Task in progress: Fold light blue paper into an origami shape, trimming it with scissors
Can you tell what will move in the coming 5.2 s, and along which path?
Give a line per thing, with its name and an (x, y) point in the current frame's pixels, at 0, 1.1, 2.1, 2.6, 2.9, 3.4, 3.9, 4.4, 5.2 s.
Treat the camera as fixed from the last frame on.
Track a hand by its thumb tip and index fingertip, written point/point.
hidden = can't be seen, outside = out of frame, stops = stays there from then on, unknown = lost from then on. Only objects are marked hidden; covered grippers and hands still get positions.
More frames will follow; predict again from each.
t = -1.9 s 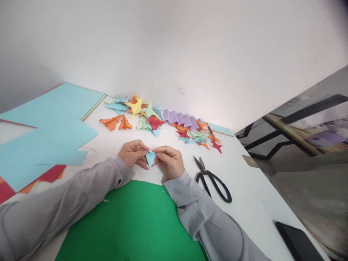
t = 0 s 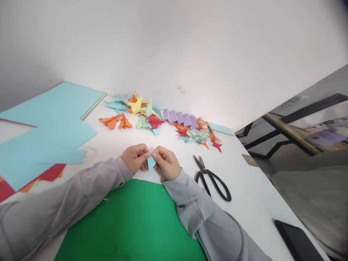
folded light blue origami paper: (151, 162) (154, 149) (151, 155) (151, 155) (151, 154) (153, 153) (153, 153) (155, 151) (154, 149)
left hand: (156, 154)/(149, 158) (153, 154)/(153, 151) (155, 152)/(149, 152) (152, 151)/(150, 147) (150, 150)/(150, 147) (152, 151)/(152, 146) (154, 146)/(151, 148) (154, 153)/(152, 143) (152, 152)/(150, 151)
right hand: (152, 152)/(154, 159) (158, 145)/(162, 147) (151, 153)/(150, 150) (155, 151)/(152, 147) (156, 151)/(155, 148) (158, 149)/(155, 143) (159, 144)/(154, 150) (158, 144)/(154, 143) (157, 146)/(153, 139)

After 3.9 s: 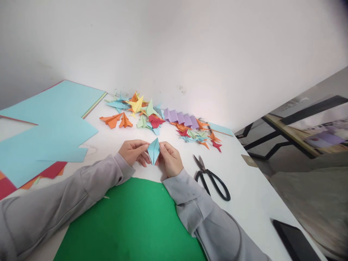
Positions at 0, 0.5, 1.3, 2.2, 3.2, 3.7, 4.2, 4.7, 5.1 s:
left hand: (155, 145)/(152, 147) (155, 152)/(153, 142) (152, 151)/(151, 150) (149, 155)/(151, 157) (154, 154)/(149, 145) (152, 154)/(150, 147) (153, 151)/(148, 147) (156, 155)/(151, 147) (155, 153)/(149, 149)
right hand: (160, 143)/(155, 149) (159, 143)/(155, 142) (157, 145)/(153, 138) (158, 145)/(155, 153) (151, 154)/(154, 147) (150, 156)/(155, 150) (152, 152)/(154, 147) (149, 156)/(155, 154) (152, 152)/(154, 156)

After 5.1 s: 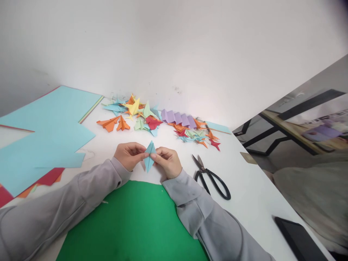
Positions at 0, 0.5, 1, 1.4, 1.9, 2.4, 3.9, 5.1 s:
folded light blue origami paper: (150, 156) (151, 153) (151, 154) (149, 156) (150, 155) (150, 150) (150, 152) (156, 150)
left hand: (153, 155)/(146, 151) (152, 153)/(145, 150) (153, 155)/(147, 151) (155, 155)/(147, 159) (157, 155)/(146, 161) (150, 150)/(151, 154) (151, 151)/(146, 147) (157, 163)/(149, 163)
right hand: (150, 155)/(152, 158) (149, 154)/(154, 158) (149, 153)/(155, 160) (150, 152)/(155, 160) (149, 153)/(158, 160) (153, 148)/(155, 153) (150, 151)/(154, 159) (154, 149)/(156, 155)

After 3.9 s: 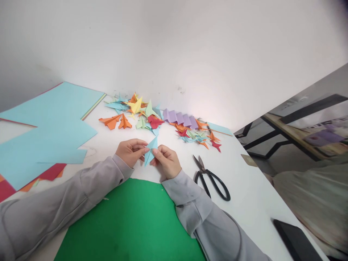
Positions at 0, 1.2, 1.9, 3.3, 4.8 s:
folded light blue origami paper: (151, 151) (158, 149) (155, 151) (152, 154) (147, 151)
left hand: (153, 150)/(147, 146) (159, 162)/(150, 162) (157, 149)/(151, 161) (159, 163)/(151, 157) (150, 145)/(146, 144)
right hand: (152, 150)/(155, 158) (155, 148)/(157, 154) (155, 150)/(156, 159) (157, 146)/(160, 156) (151, 155)/(150, 151)

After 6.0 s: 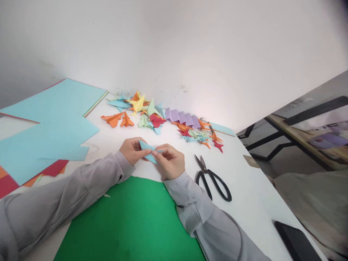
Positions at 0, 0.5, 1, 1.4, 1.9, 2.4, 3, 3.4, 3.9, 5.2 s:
left hand: (157, 152)/(148, 148) (158, 154)/(149, 151) (156, 154)/(148, 150) (155, 154)/(147, 149) (156, 154)/(147, 149) (154, 159)/(148, 144) (155, 152)/(148, 146) (156, 152)/(148, 147) (156, 156)/(147, 147) (154, 156)/(146, 150)

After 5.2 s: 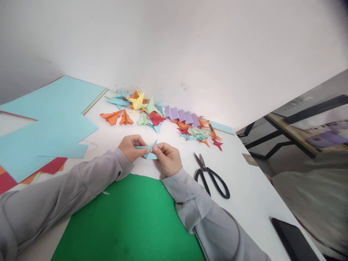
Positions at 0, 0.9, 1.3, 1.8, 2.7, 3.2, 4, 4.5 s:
left hand: (153, 154)/(145, 148) (153, 152)/(145, 144) (152, 153)/(145, 145) (153, 150)/(147, 143) (153, 159)/(150, 146) (157, 156)/(149, 144) (157, 154)/(148, 138) (157, 156)/(149, 142)
right hand: (152, 147)/(153, 151) (152, 146)/(153, 152) (151, 147)/(154, 153) (153, 146)/(154, 152) (149, 151)/(153, 160) (155, 146)/(159, 158) (158, 143)/(155, 164) (150, 148)/(154, 160)

